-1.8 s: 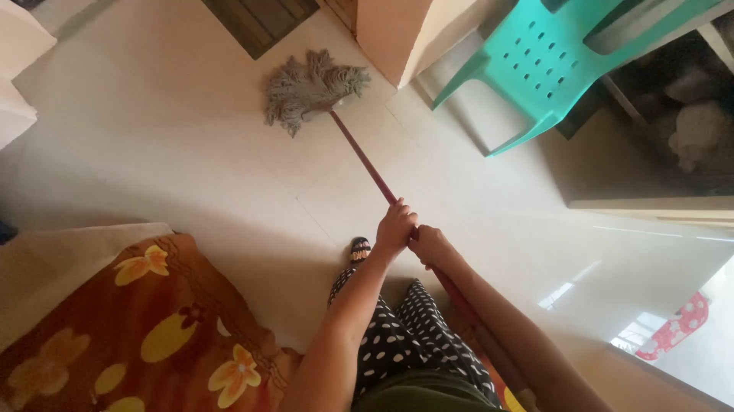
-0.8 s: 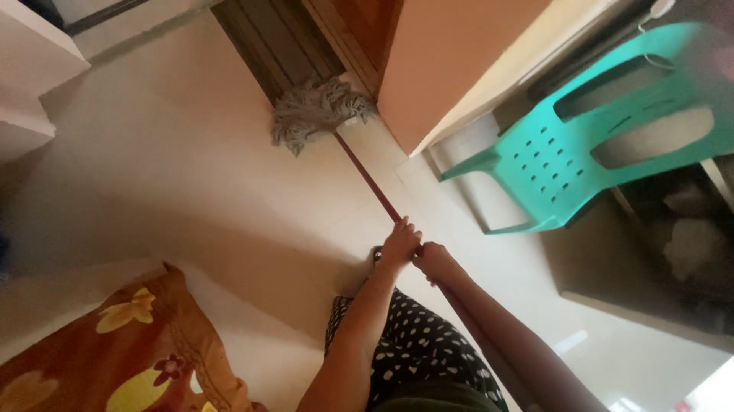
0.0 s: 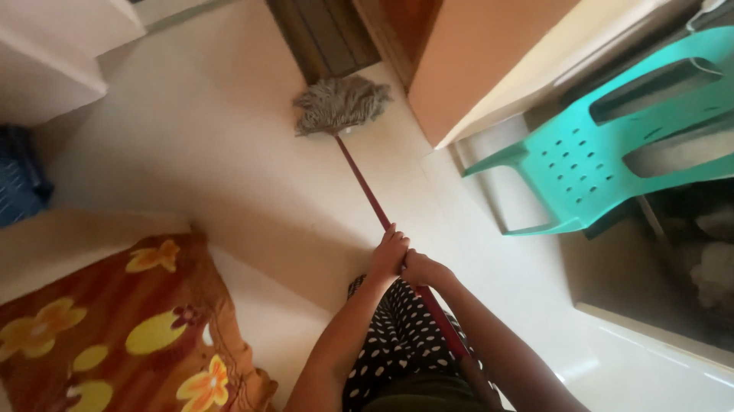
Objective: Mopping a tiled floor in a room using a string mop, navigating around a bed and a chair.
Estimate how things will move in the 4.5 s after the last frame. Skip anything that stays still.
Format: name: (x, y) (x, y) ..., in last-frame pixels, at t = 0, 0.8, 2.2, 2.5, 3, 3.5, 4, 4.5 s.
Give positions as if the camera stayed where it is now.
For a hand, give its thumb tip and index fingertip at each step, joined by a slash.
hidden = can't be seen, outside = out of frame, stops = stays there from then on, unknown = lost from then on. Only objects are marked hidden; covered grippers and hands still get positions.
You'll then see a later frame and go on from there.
grey string mop with red handle: (359, 176) (308, 240) (269, 114) (237, 65) outside (172, 56) (183, 123) (92, 96)
left hand: (403, 255)/(402, 251) (383, 306)/(379, 303) (348, 181)/(352, 175) (308, 124)/(315, 121) (253, 52)/(257, 52) (256, 104)/(260, 103) (278, 143)/(276, 136) (190, 108)/(193, 109)
right hand: (400, 278)/(408, 270) (374, 333)/(386, 321) (336, 183)/(342, 179) (290, 132)/(302, 128) (223, 42)/(235, 47) (233, 112)/(247, 105) (274, 149)/(281, 144) (144, 109)/(159, 103)

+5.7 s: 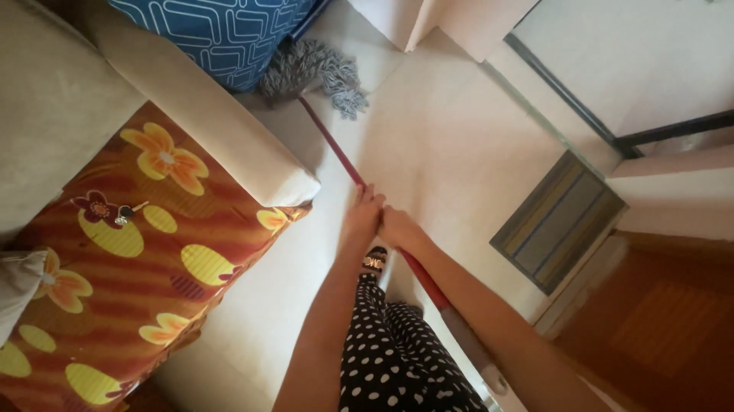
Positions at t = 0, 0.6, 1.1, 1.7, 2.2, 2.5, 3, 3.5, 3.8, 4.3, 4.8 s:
grey string mop with red handle: (333, 143) (446, 263) (437, 205) (415, 100) (468, 189) (488, 187) (491, 123) (482, 235) (467, 312) (486, 286) (482, 280)
left hand: (378, 209)/(381, 200) (492, 349)/(495, 340) (479, 283)/(478, 270) (447, 171)/(446, 164) (498, 286)/(505, 277) (503, 276)/(511, 270) (481, 203)/(484, 200) (441, 334)/(453, 327) (405, 405)/(416, 402) (421, 347)/(433, 346) (404, 315)/(420, 320)
right hand: (377, 228)/(383, 215) (500, 403)/(500, 381) (482, 318)/(488, 311) (446, 183)/(453, 183) (504, 311)/(505, 306) (510, 300)/(509, 294) (487, 216)/(488, 217) (435, 357)/(438, 350) outside (409, 350)/(411, 351) (394, 324)/(391, 326)

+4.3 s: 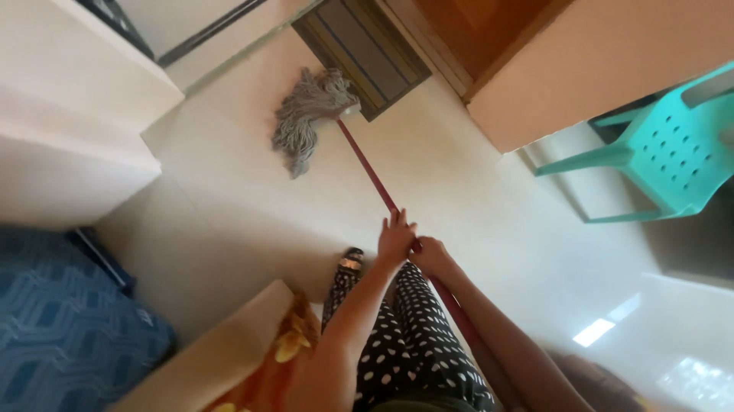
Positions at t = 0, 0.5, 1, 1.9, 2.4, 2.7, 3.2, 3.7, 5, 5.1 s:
grey string mop with red handle: (366, 166) (357, 171) (449, 287) (487, 233) (486, 282) (501, 365) (499, 385) (588, 351) (624, 407) (623, 401)
left hand: (412, 239)/(415, 227) (380, 249)/(388, 234) (442, 378)/(447, 376) (463, 302)/(464, 305) (439, 362)/(439, 363) outside outside (510, 383)/(512, 385) outside outside
right hand: (407, 256)/(414, 250) (377, 268)/(381, 268) outside (451, 318)/(454, 318) (425, 377)/(431, 373) outside outside (518, 399)/(515, 397) outside outside

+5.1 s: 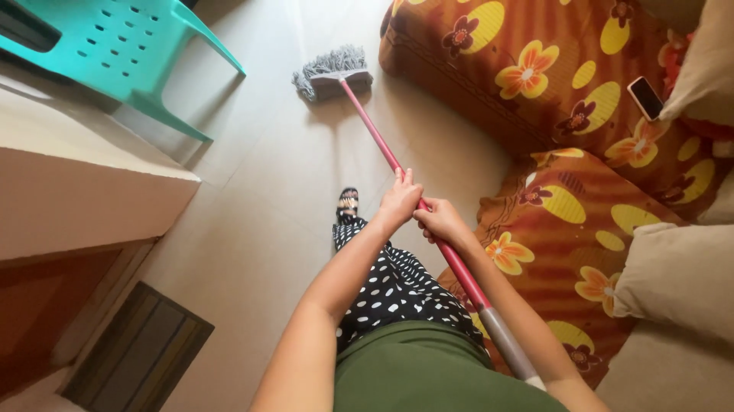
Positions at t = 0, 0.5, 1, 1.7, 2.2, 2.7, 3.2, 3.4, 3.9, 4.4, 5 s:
grey string mop with red handle: (373, 129) (340, 39) outside outside outside outside outside outside outside outside outside
left hand: (415, 196)/(417, 196) (376, 108)/(379, 109) (375, 68)/(378, 61) outside outside outside outside outside outside outside outside
right hand: (416, 215)/(412, 215) (369, 113)/(368, 115) (372, 44)/(374, 55) outside outside outside outside outside outside outside outside

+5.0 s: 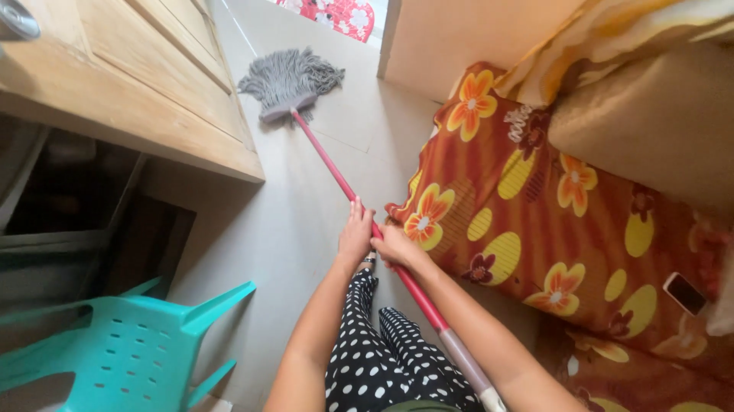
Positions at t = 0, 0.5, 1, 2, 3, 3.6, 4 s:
grey string mop with red handle: (326, 159) (370, 292) (360, 271) (308, 207) (407, 391) (401, 354) (378, 403)
left hand: (368, 230)/(374, 213) (418, 365)/(423, 349) (401, 338)/(409, 321) (342, 260)/(350, 246) outside (423, 395)/(428, 386) outside
right hand: (368, 242)/(373, 242) (436, 411)/(435, 378) (415, 381)/(413, 348) (343, 292)/(350, 269) outside outside outside

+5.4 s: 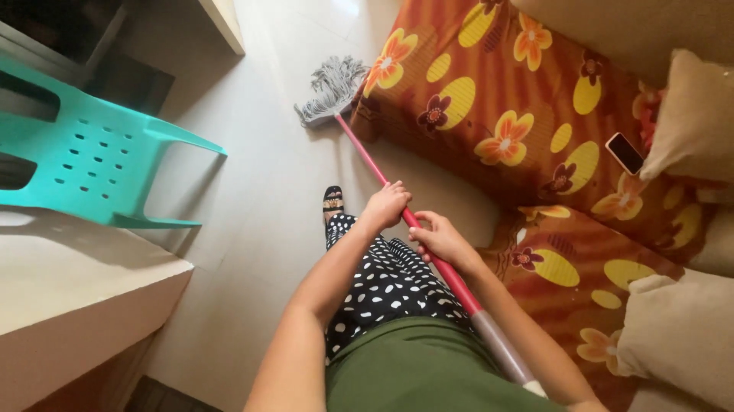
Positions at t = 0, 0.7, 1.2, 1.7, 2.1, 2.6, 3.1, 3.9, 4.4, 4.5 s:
grey string mop with red handle: (366, 157) (323, 68) (304, 26) outside outside outside (336, 21) (324, 48) (305, 194) (305, 211)
left hand: (399, 215)/(408, 203) (359, 137)/(361, 123) (352, 105)/(354, 97) (339, 65)/(341, 59) (332, 10)/outside (325, 13)/outside (371, 126)/(375, 94) (350, 126)/(356, 111) (358, 257)/(358, 237) (359, 275)/(359, 254)
right hand: (408, 229)/(414, 216) (361, 125)/(370, 121) (343, 107)/(351, 102) (328, 44)/(334, 42) outside outside (361, 92)/(370, 91) (348, 125)/(356, 112) (372, 286)/(369, 260) (377, 303)/(371, 278)

